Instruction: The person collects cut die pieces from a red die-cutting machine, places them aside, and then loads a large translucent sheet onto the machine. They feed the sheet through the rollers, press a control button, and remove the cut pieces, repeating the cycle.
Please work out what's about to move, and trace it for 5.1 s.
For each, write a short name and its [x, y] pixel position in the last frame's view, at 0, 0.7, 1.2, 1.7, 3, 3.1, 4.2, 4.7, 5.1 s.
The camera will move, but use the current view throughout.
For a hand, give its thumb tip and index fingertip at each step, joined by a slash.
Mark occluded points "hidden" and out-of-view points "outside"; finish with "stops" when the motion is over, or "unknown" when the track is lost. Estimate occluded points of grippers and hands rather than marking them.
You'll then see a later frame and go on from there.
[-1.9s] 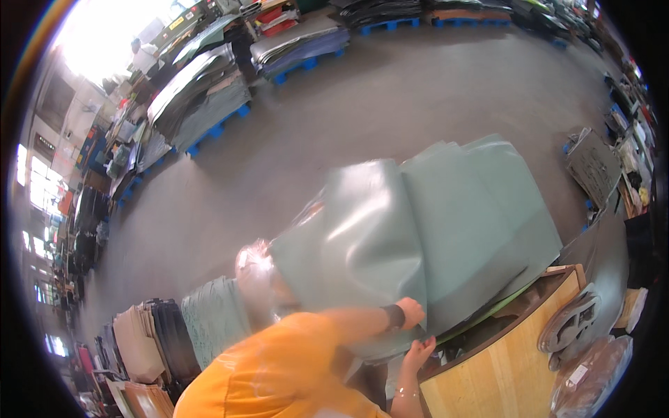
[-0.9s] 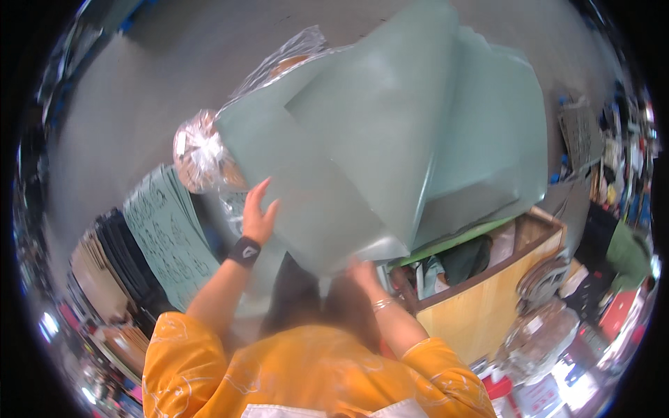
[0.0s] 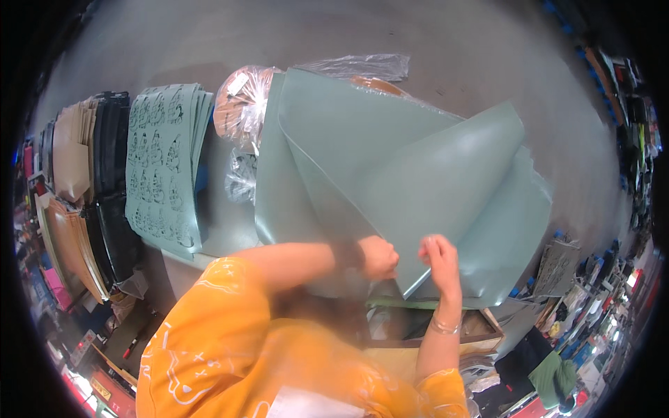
large green sheet: [402, 193] [394, 204] [421, 229] [419, 239] [432, 209] [435, 211] hidden hidden [66, 350]
left hand: [390, 275]/[375, 268] [350, 152]/[335, 129] [432, 253]/[418, 215] [419, 288]/[417, 245] [401, 247]/[383, 259] [408, 246]/[390, 259] unknown
right hand: [414, 243]/[410, 244] [402, 243]/[402, 251] [397, 324]/[406, 311] [390, 331]/[394, 320] [378, 310]/[363, 295] [390, 313]/[378, 296] unknown

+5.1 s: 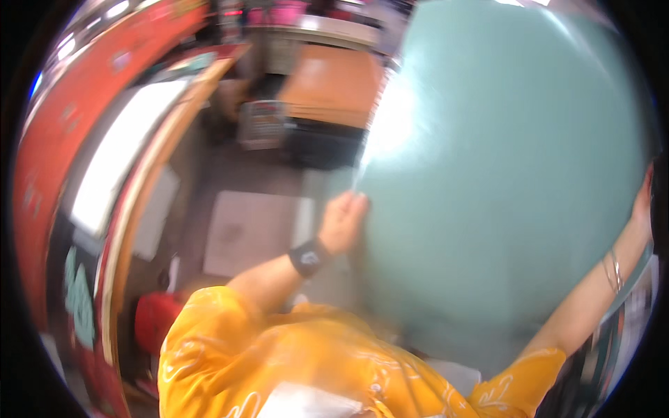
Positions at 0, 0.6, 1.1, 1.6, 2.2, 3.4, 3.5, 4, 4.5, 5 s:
large green sheet: [497, 172] [128, 109] [130, 157] [127, 159] [141, 165] [114, 146] [109, 150] stops
left hand: [361, 200]/[364, 212] [116, 213]/[125, 203] [127, 248]/[133, 244] [82, 226]/[86, 229] [111, 157]/[98, 157] [116, 176]/[107, 174] [109, 195]/[100, 193] [102, 212]/[95, 212] [95, 223]/[92, 220] [99, 217]/[93, 214]

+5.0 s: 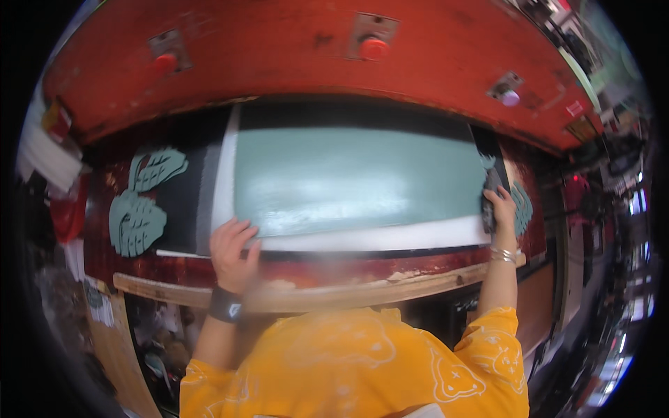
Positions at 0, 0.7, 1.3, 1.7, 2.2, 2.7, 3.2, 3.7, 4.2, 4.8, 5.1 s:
gray cutting die: [491, 199] [264, 160] [268, 163] [267, 166] [273, 177] [280, 209] [282, 227] [283, 245] [285, 261] [335, 306] [366, 287]
red sliding press table with wooden handle: [329, 272] [329, 272] [329, 272] [329, 272] [308, 268] [325, 245] [325, 236] [322, 242] [326, 347] stops
left hand: [255, 242]/[253, 231] [266, 239]/[261, 236] [266, 243]/[260, 241] [259, 244]/[255, 239] [262, 246]/[259, 242] [295, 290]/[291, 288] [290, 285]/[286, 287] [289, 289]/[287, 290] [251, 321]/[225, 299] [308, 334]/[284, 309] [300, 334]/[279, 316]
right hand: [487, 192]/[499, 187] [276, 197]/[280, 162] [262, 196]/[264, 164] [254, 196]/[257, 164] [266, 196]/[281, 157] [562, 162]/[573, 170] [376, 285]/[373, 272] [363, 299]/[365, 282] [268, 297]/[272, 263] [337, 351]/[341, 303] [354, 325]/[363, 299]

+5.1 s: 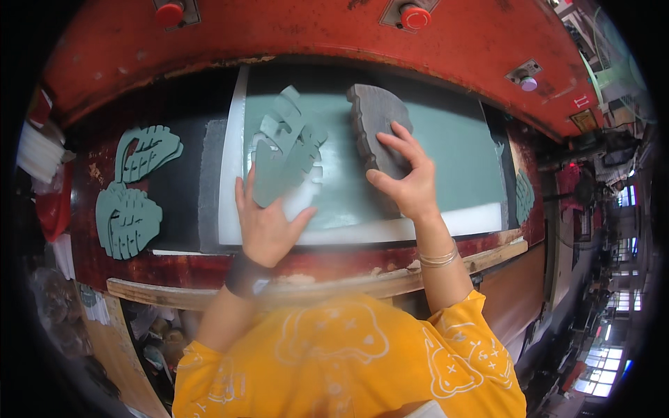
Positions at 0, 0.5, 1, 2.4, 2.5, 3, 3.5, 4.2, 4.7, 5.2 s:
gray cutting die: [382, 134] [368, 134] [369, 153] [383, 156] [387, 159] [424, 176] [450, 169] [471, 168] stops
red sliding press table with wooden handle: [334, 261] [334, 261] [358, 230] [408, 259] [408, 259] [408, 259] [408, 259] [444, 251] [468, 219] [474, 223]
left hand: [305, 209]/[284, 171] [305, 221]/[294, 193] [356, 252]/[353, 239] [378, 244]/[365, 221] [386, 224]/[344, 173] [395, 262]/[368, 204] [391, 260]/[387, 215] [436, 300]/[439, 283] [430, 262]/[423, 265] [424, 261]/[415, 271]
right hand: [373, 175]/[381, 137] [366, 166]/[376, 135] [532, 93]/[546, 103] [363, 186]/[380, 135] [362, 201]/[376, 153] [424, 206]/[428, 161] [432, 212]/[437, 179] [529, 106]/[550, 109] [472, 264]/[465, 251] [469, 266]/[462, 251]

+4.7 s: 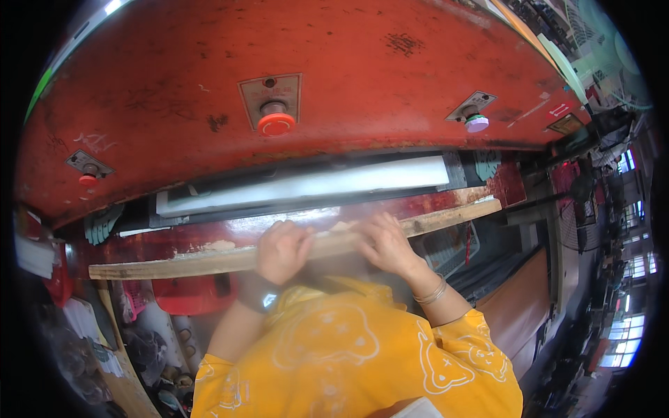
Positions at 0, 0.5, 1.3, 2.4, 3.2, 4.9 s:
gray cutting die: [330, 171] [330, 171] [308, 87] [375, 115] hidden [424, 119]
red sliding press table with wooden handle: [319, 222] [317, 231] [302, 176] [302, 176] [333, 212] [355, 218]
left hand: [310, 236]/[304, 237] [304, 234]/[297, 241] [322, 159]/[286, 109] [313, 188]/[309, 150] [320, 227]/[317, 226] [378, 175]/[370, 132]
right hand: [360, 241]/[357, 226] [354, 244]/[351, 227] [301, 138]/[315, 101] [380, 125]/[393, 102] [376, 221]/[375, 209] [439, 123]/[433, 107]

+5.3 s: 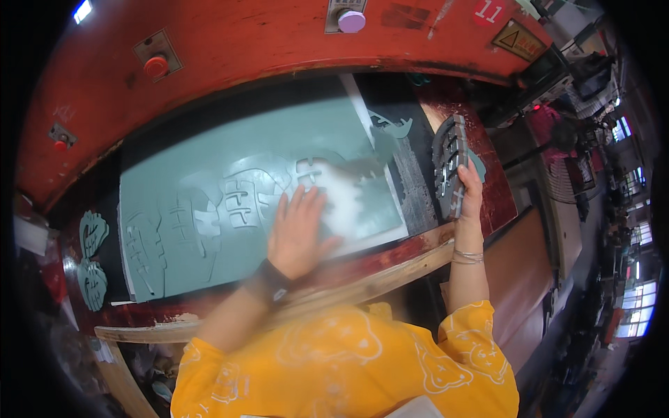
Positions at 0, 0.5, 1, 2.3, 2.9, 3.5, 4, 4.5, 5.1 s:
large green sheet: [256, 183] [256, 183] [256, 183] [268, 186] [213, 195] [257, 203] [233, 208] [239, 203] [239, 203]
gray cutting die: [451, 167] [429, 169] [431, 180] stops
green slotted cut piece: [361, 172] [335, 186] [336, 181] [321, 260] [276, 183] [185, 100] [239, 283] [186, 184] [190, 187]
green slotted cut piece: [251, 199] [251, 199] [251, 199] [251, 199] [284, 202] [197, 115] [241, 284] [190, 187] [192, 192]
green slotted cut piece: [193, 225] [193, 225] [193, 225] [193, 225] [193, 225] [193, 225] [230, 242] [194, 188] [198, 194]
left hand: [336, 239]/[322, 195] [338, 234]/[356, 224] [340, 166]/[350, 172] [312, 260]/[326, 238] [248, 160]/[285, 164] [137, 82]/[160, 61] [240, 294]/[254, 278] [134, 171]/[158, 155] [148, 174]/[171, 159]
right hand: [459, 167]/[456, 149] [421, 195]/[425, 167] [359, 174]/[365, 184] [335, 268]/[318, 271] [293, 208]/[308, 206] [346, 226]/[347, 232] [268, 284]/[253, 293] [264, 341]/[272, 340] [225, 229]/[233, 202]

